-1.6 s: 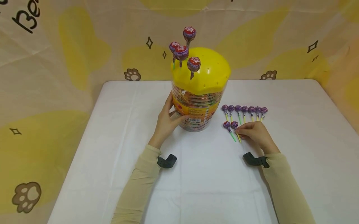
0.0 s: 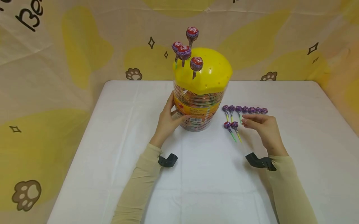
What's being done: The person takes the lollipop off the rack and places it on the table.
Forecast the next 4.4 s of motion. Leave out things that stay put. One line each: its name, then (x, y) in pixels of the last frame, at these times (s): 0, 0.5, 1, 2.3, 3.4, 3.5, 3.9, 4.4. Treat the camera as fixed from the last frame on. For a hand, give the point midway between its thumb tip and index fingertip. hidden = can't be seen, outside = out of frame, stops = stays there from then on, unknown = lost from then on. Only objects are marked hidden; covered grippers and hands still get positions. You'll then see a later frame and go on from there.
purple lollipop with yellow stick: (196, 65) (196, 65) (196, 65) (196, 65) (199, 62) (201, 59) (203, 56) (216, 58)
right hand: (241, 119) (239, 109) (232, 95) (198, 76) (194, 69) (195, 67) (197, 64) (207, 68)

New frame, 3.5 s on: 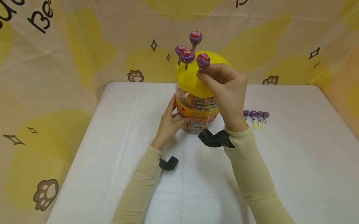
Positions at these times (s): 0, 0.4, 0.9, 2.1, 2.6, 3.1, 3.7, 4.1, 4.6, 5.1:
purple lollipop with yellow stick: (203, 62) (205, 59) (218, 61) (246, 89) (252, 103) (254, 106) (247, 122) (244, 131) stops
right hand: (198, 70) (200, 68) (210, 71) (240, 96) (247, 109) (249, 113) (247, 127) (245, 134) stops

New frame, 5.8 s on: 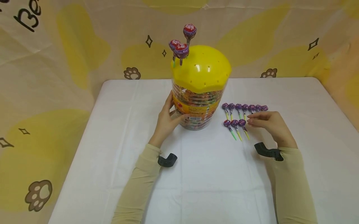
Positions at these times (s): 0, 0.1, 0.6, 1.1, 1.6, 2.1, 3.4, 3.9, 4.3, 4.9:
purple lollipop with green stick: (190, 32) (190, 32) (190, 32) (190, 32) (190, 32) (190, 32) (193, 29) (199, 27) (211, 34) (224, 50)
right hand: (247, 119) (247, 118) (243, 105) (233, 80) (218, 62) (202, 49) (187, 41) (191, 40) (201, 48) (215, 63)

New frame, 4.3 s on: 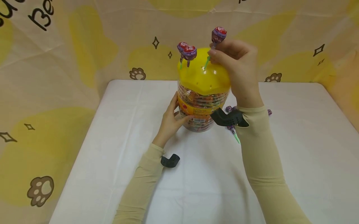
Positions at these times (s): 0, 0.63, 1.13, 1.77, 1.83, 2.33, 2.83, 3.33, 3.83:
purple lollipop with green stick: (218, 37) (230, 54) (245, 75) (255, 99) (254, 101) (256, 114) (255, 125) (254, 127) (253, 127)
right hand: (209, 50) (222, 65) (237, 84) (249, 107) (249, 109) (253, 123) (255, 130) (254, 132) (254, 133)

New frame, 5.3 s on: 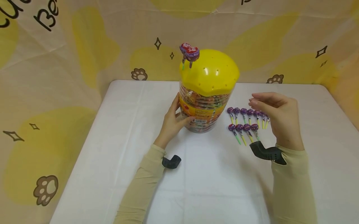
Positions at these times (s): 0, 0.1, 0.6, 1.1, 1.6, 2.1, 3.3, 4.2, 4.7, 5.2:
purple lollipop with yellow stick: (192, 55) (192, 55) (192, 55) (192, 55) (192, 55) (192, 54) (229, 59) (263, 99) (265, 109) (267, 119)
right hand: (252, 98) (250, 95) (236, 80) (216, 69) (199, 59) (190, 55) (227, 57) (263, 98) (265, 109) (267, 119)

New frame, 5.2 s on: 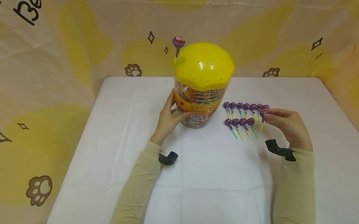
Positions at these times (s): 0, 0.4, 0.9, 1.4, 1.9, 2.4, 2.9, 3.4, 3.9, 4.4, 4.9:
purple lollipop with yellow stick: (264, 114) (261, 122) (258, 124) stops
right hand: (264, 114) (260, 122) (256, 123) (256, 123) (258, 123) (262, 117) (252, 95) (227, 63) (195, 45) (177, 40) (175, 39)

